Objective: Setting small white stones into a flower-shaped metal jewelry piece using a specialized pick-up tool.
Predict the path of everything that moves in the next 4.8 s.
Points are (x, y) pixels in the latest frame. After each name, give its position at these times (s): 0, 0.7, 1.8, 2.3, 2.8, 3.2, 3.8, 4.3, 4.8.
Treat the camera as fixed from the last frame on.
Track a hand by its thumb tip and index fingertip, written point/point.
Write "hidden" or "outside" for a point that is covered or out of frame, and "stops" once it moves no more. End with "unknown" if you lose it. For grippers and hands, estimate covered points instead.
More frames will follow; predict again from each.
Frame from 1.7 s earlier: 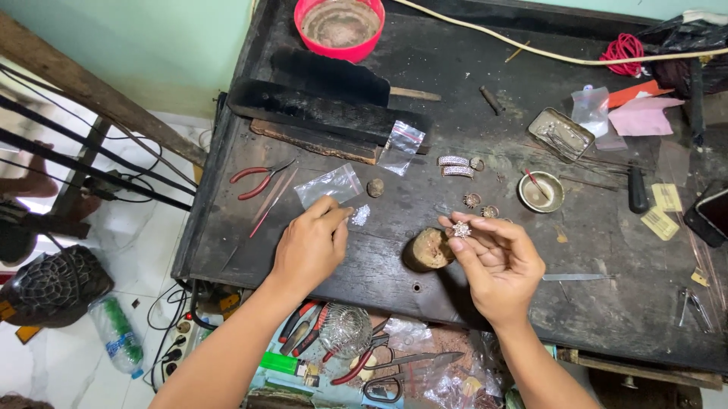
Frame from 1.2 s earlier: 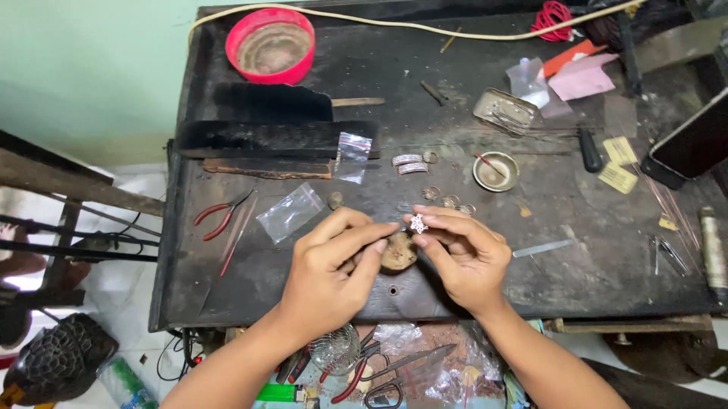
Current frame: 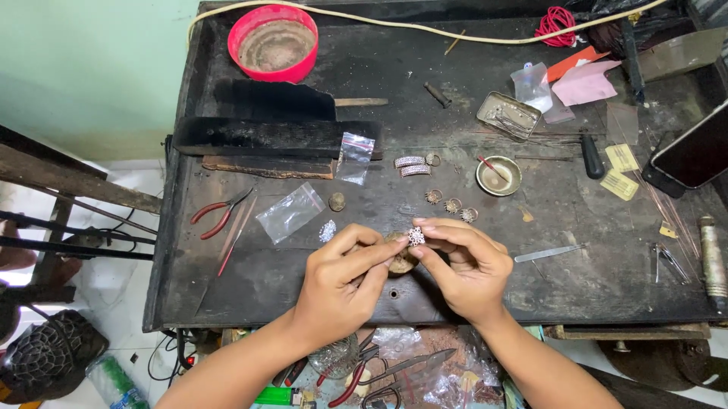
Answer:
left hand: (384, 255)/(404, 240) (385, 254)/(402, 240) (384, 249)/(400, 246) (379, 251)/(398, 248) (380, 248)/(397, 247) (383, 247)/(400, 247) (392, 248)/(402, 247) (394, 258)/(404, 233) (399, 265)/(407, 243)
right hand: (414, 248)/(427, 234) (411, 247)/(424, 233) (408, 245)/(420, 232) (407, 243)/(418, 232) (405, 246)/(415, 233) (407, 248)/(417, 235) (408, 253)/(418, 234) (420, 254)/(438, 228) (415, 259)/(425, 249)

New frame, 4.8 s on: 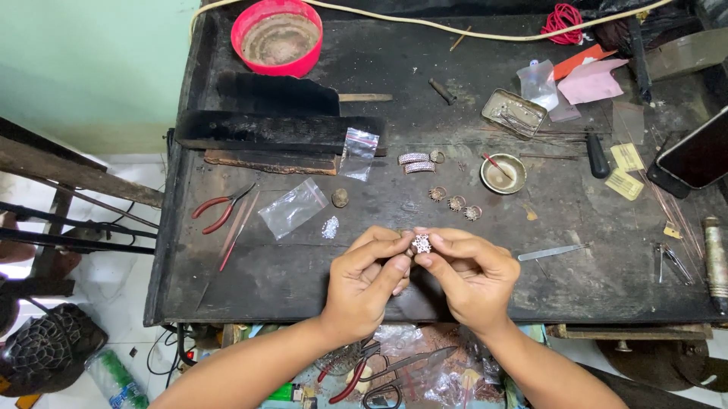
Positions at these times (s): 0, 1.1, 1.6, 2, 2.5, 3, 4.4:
left hand: (405, 262)/(412, 240) (410, 261)/(418, 256) (406, 252)/(417, 247) (405, 256)/(418, 238) (407, 256)/(419, 241) (406, 255)/(419, 246) (400, 258)/(412, 236)
right hand: (420, 256)/(430, 246) (424, 256)/(443, 266) (425, 255)/(440, 254) (432, 255)/(447, 248) stops

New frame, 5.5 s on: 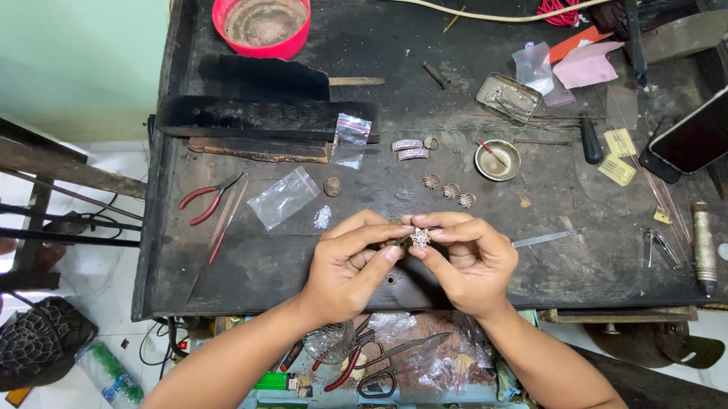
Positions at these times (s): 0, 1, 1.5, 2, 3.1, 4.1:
flower-shaped jewelry piece with white stones: (420, 236) (425, 230) (422, 227) (428, 218) (419, 217) (418, 216)
left hand: (395, 246)/(406, 228) (319, 229)/(333, 214) (312, 211)/(325, 201) (314, 209)/(333, 193) (301, 224)/(311, 216) (296, 219)/(304, 212)
right hand: (412, 249)/(431, 239) (419, 243)/(440, 219) (415, 239)/(436, 216) (422, 231)/(443, 208) (413, 230)/(428, 208) (412, 230)/(426, 209)

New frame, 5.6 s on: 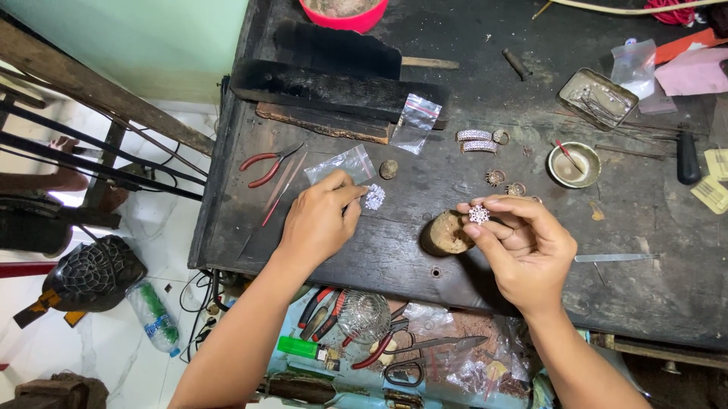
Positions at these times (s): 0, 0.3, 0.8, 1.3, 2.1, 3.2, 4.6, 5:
left hand: (352, 203)/(363, 198) (354, 199)/(365, 195) (450, 202)/(474, 194) (440, 229)/(465, 213) (441, 234)/(471, 223) (441, 232)/(469, 224) (445, 232)/(464, 236) (438, 234)/(460, 236)
right hand: (472, 227)/(488, 207) (470, 227)/(487, 206) (467, 229)/(483, 210) (468, 232)/(483, 213) (469, 232)/(485, 217) (463, 232)/(484, 218) stops

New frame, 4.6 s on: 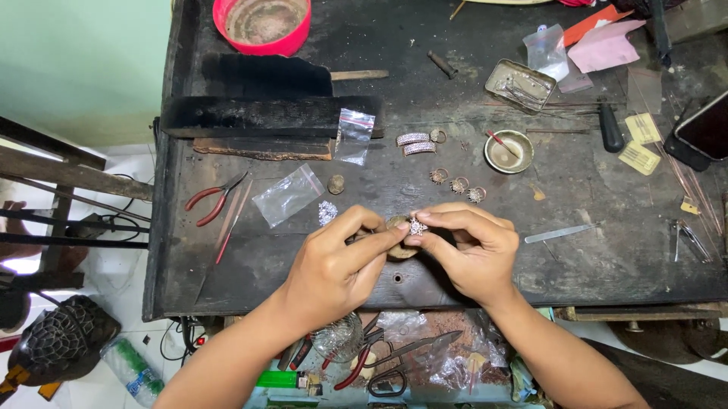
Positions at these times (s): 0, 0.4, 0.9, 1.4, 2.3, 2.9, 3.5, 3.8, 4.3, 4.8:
thin red-handled pick-up tool: hidden hidden hidden (371, 265) (340, 264) (356, 267) (352, 276) (351, 281) (356, 300) hidden
left hand: (383, 239)/(402, 239) (377, 241)/(399, 239) (380, 233)/(409, 226) (376, 246)/(396, 208) (390, 245)/(392, 248) (396, 245)/(398, 250) (397, 249)/(395, 252) (398, 248)/(396, 251) (373, 267)/(396, 247) (367, 229)/(385, 214)
right hand: (407, 232)/(420, 220) (406, 231)/(419, 221) (408, 236)/(420, 219) (409, 239)/(423, 222) (401, 244)/(413, 229) (404, 241)/(415, 232) (408, 243)/(419, 236) (408, 243)/(418, 236) (419, 241)/(429, 227) (421, 236)/(433, 219)

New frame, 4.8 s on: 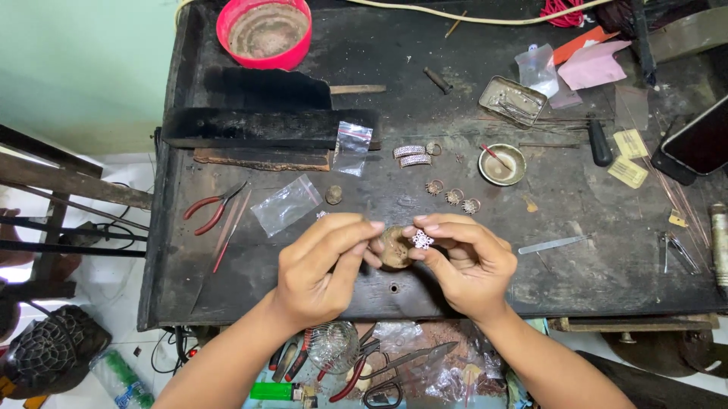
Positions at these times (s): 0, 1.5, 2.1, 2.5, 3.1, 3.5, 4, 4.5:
flower-shaped jewelry piece with white stones: (422, 239) (415, 248) (410, 254) (406, 256) (412, 245) (417, 240) (410, 242) (403, 243)
left hand: (365, 239)/(383, 224) (383, 253)/(401, 255) (380, 250)/(397, 260) (379, 251)/(393, 261) (366, 227)/(383, 222) (315, 234)/(327, 222) (345, 259)/(355, 232) (379, 268)/(388, 241)
right hand: (418, 246)/(429, 229) (413, 253)/(423, 253) (407, 256)/(418, 259) (402, 258)/(413, 261) (407, 256)/(422, 241) (407, 252)/(429, 235) (405, 255)/(424, 237) (399, 248)/(416, 240)

